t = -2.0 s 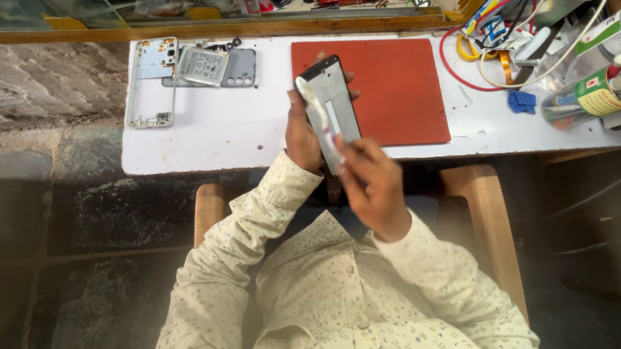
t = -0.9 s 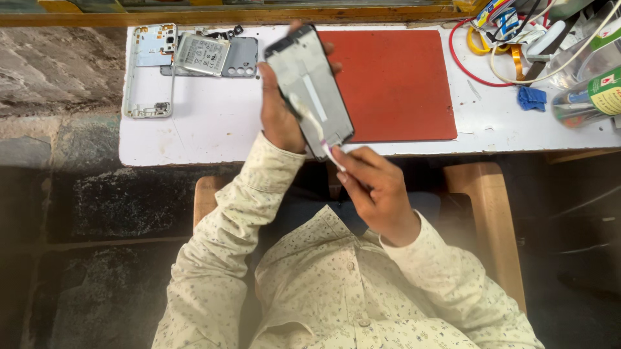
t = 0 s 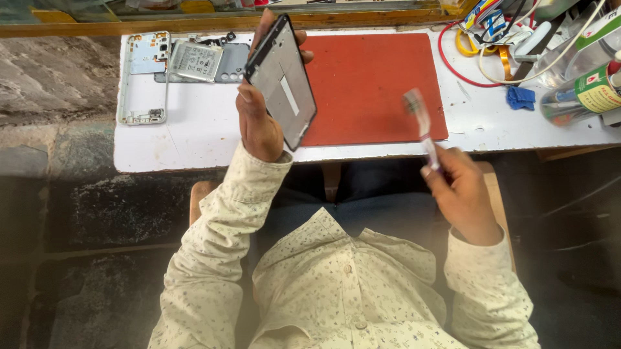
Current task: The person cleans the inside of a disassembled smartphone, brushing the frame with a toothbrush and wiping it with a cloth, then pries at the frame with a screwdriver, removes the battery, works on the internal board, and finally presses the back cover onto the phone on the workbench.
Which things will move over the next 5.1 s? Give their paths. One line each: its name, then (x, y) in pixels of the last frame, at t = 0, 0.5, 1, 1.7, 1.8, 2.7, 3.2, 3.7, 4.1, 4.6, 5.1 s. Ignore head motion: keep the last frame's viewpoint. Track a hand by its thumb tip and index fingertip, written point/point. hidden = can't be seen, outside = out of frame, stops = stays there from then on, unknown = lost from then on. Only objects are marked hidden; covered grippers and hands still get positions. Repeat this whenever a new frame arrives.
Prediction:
smartphone frame with silver plate and black edges: (282, 83) (336, 137) (246, 84) (171, 84) (173, 86) (104, 96) (88, 105) (188, 106) (360, 159) (324, 66) (335, 68)
white and purple toothbrush: (427, 141) (389, 171) (441, 112) (397, 75) (325, 130) (395, 121) (267, 190) (365, 250) (403, 183) (544, 125) outside
left hand: (247, 95)/(273, 28) (368, 177)/(376, 102) (209, 92)/(229, 20) (88, 117)/(121, 27) (81, 113)/(115, 18) (30, 153)/(35, 30) (8, 172)/outside (195, 174)/(192, 31) (370, 194)/(379, 123) (276, 20)/(328, 8) (292, 24)/(334, 8)
right hand: (426, 171)/(425, 144) (414, 176)/(409, 167) (451, 149)/(453, 121) (402, 98)/(403, 81) (354, 151)/(347, 146) (388, 178)/(383, 170) (312, 196)/(295, 184) (401, 242)/(383, 227) (425, 198)/(418, 175) (539, 168)/(522, 144) outside

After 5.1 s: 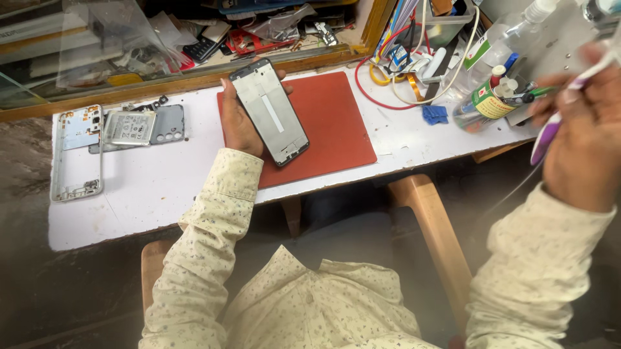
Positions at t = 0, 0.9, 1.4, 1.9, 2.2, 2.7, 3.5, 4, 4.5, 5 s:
white and purple toothbrush: (574, 89) outside (548, 38) (508, 101) (483, 141) (321, 254) (293, 97) (275, 111) (315, 182) (334, 158)
left hand: (220, 80)/(258, 61) (248, 79)/(265, 68) (249, 81)/(262, 66) (244, 76)/(271, 66) (224, 78)/(265, 59) (222, 80)/(264, 59) (219, 77)/(253, 52) (218, 80)/(255, 55) (215, 82)/(250, 56) (218, 80)/(255, 59)
right hand: (569, 103)/(576, 73) outside unknown

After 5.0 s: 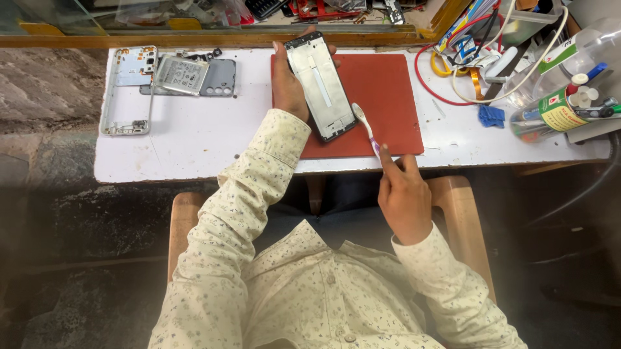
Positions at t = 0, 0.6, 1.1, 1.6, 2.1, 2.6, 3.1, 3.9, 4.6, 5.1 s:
smartphone frame with silver plate and black edges: (321, 86) (322, 84) (320, 88) (322, 85) (317, 84) (317, 83) (314, 84) (325, 106) (334, 116) (333, 116)
white and purple toothbrush: (374, 143) (348, 70) (339, 68) (365, 110) (345, 162) (339, 160) (327, 74) (430, 93) stops
small blue cloth: (491, 116) (491, 116) (491, 116) (491, 116) (491, 116) (491, 116) (491, 116) (491, 116) (363, 76) (342, 71)
left hand: (273, 42)/(314, 26) (276, 39)/(319, 36) (277, 45)/(326, 42) (275, 45)/(315, 30) (268, 44)/(310, 30) (269, 43)/(311, 29) (269, 42)/(311, 24) (325, 69)/(337, 62) (332, 78)/(335, 60) (333, 74)/(334, 70)
right hand: (389, 172)/(385, 146) (360, 111)/(357, 77) (342, 119)/(333, 83) (383, 144)/(375, 117) (364, 193)/(355, 166) (356, 191)/(346, 165) (338, 107)/(331, 75) (436, 110)/(444, 98) (370, 98)/(369, 83) (354, 95)/(346, 80)

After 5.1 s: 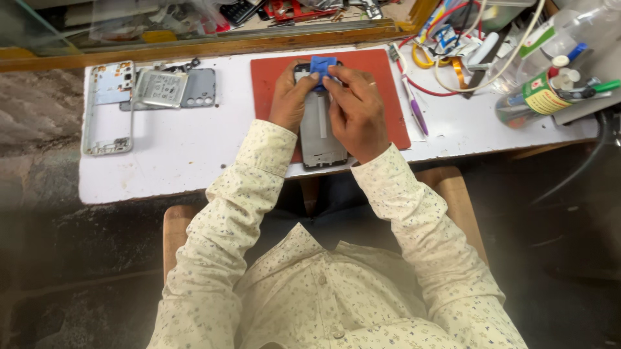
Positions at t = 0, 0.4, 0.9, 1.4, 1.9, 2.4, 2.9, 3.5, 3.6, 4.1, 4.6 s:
smartphone frame with silver plate and black edges: (319, 116) (317, 115) (312, 114) (308, 110) (308, 110) (309, 111) (318, 110) stops
small blue cloth: (322, 71) (318, 73) (310, 70) (305, 68) (305, 68) (308, 69) (325, 78) (319, 70) stops
silver precision screwdriver: hidden hidden hidden hidden (566, 94) outside (399, 112) (366, 95) (356, 87) (348, 84) (343, 89)
left hand: (315, 74)/(316, 69) (310, 76)/(311, 71) (302, 73)/(303, 64) (296, 72)/(298, 62) (297, 72)/(299, 61) (301, 72)/(300, 56) (315, 81)/(309, 62) (311, 71)/(312, 58) (311, 71)/(312, 59) stops
right hand: (337, 95)/(328, 80) (469, 95)/(475, 86) (601, 122)/(620, 108) (591, 104)/(607, 87) (579, 82)/(590, 73) outside (390, 107)/(403, 95) (347, 98)/(358, 82) (337, 88)/(346, 72) (330, 85)/(338, 69) (328, 86)/(330, 70)

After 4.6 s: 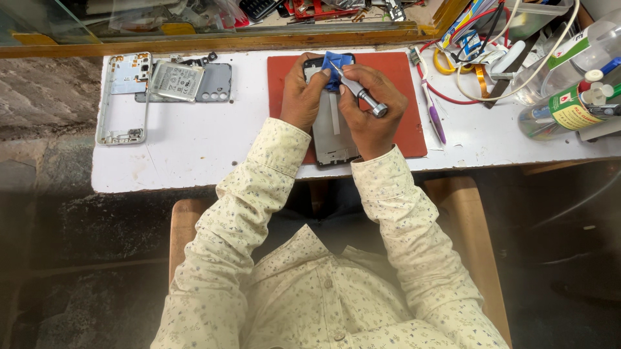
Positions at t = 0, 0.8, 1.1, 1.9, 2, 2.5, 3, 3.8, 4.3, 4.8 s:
small blue cloth: (336, 70) (343, 81) (334, 70) (333, 69) (334, 69) (333, 69) (344, 83) (335, 69) stops
silver precision screwdriver: (360, 91) (387, 93) (366, 95) (360, 93) (361, 93) (361, 92) (378, 101) (360, 94) stops
left hand: (327, 71)/(329, 63) (333, 81)/(329, 61) (325, 69)/(331, 62) (323, 70)/(330, 65) (323, 70)/(330, 65) (324, 70)/(330, 65) (334, 83)/(331, 63) (327, 69)/(332, 65) stops
right hand: (344, 87)/(348, 72) (363, 86)/(371, 71) (346, 90)/(356, 71) (340, 88)/(347, 69) (341, 88)/(348, 69) (342, 86)/(349, 68) (354, 93)/(361, 81) (343, 89)/(350, 70) stops

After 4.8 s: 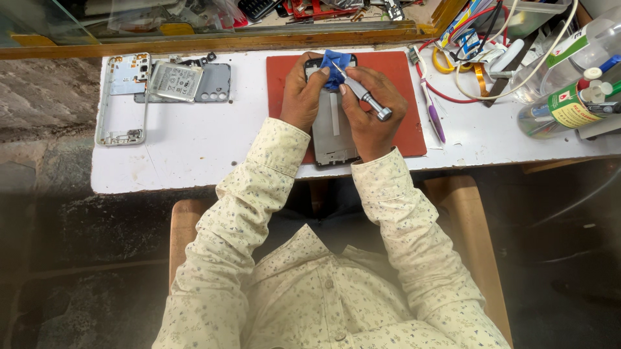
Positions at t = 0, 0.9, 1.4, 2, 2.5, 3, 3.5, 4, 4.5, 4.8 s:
small blue cloth: (335, 69) (333, 68) (344, 83) (336, 68) (335, 69) (335, 69) (333, 71) (333, 71) (332, 70) (339, 90)
silver precision screwdriver: (363, 93) (360, 93) (382, 98) (363, 93) (363, 93) (363, 92) (363, 92) (363, 91) (362, 91) (381, 98)
left hand: (325, 69)/(331, 63) (324, 68)/(329, 63) (335, 83)/(330, 65) (326, 68)/(332, 65) (325, 69)/(331, 64) (325, 68)/(331, 64) (322, 70)/(330, 64) (322, 70)/(330, 64) (323, 69)/(329, 62) (329, 86)/(330, 64)
right hand: (343, 87)/(350, 69) (341, 85)/(349, 68) (358, 90)/(367, 78) (344, 87)/(352, 70) (344, 86)/(351, 70) (343, 87)/(349, 71) (344, 86)/(351, 70) (343, 87)/(350, 70) (345, 87)/(352, 73) (358, 92)/(365, 83)

